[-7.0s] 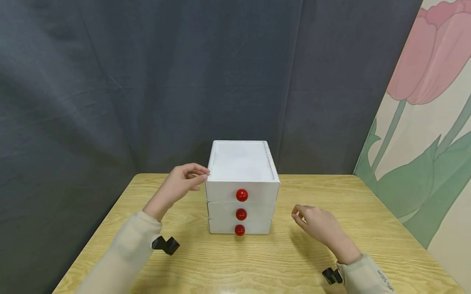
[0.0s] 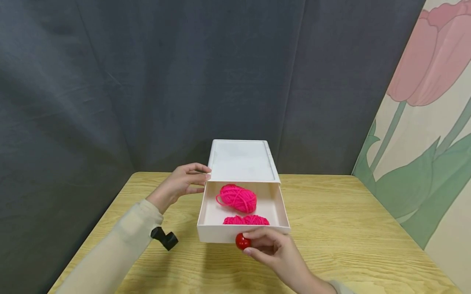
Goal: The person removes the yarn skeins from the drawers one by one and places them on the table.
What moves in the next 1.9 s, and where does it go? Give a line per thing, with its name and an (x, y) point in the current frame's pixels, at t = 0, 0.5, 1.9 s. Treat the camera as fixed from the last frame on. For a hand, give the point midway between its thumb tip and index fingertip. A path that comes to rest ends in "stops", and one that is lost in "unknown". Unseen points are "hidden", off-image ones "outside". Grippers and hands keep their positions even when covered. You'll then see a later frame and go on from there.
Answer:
right hand: (249, 244) (250, 251) (251, 255)

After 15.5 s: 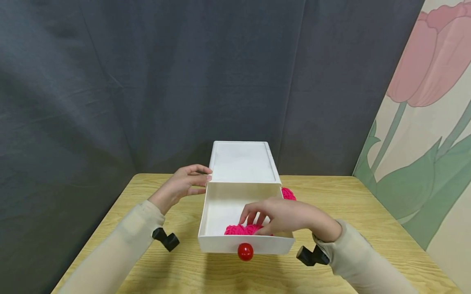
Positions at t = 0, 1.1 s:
elongated pink yarn skein: (247, 231) (248, 220)
right hand: (255, 231) (255, 218)

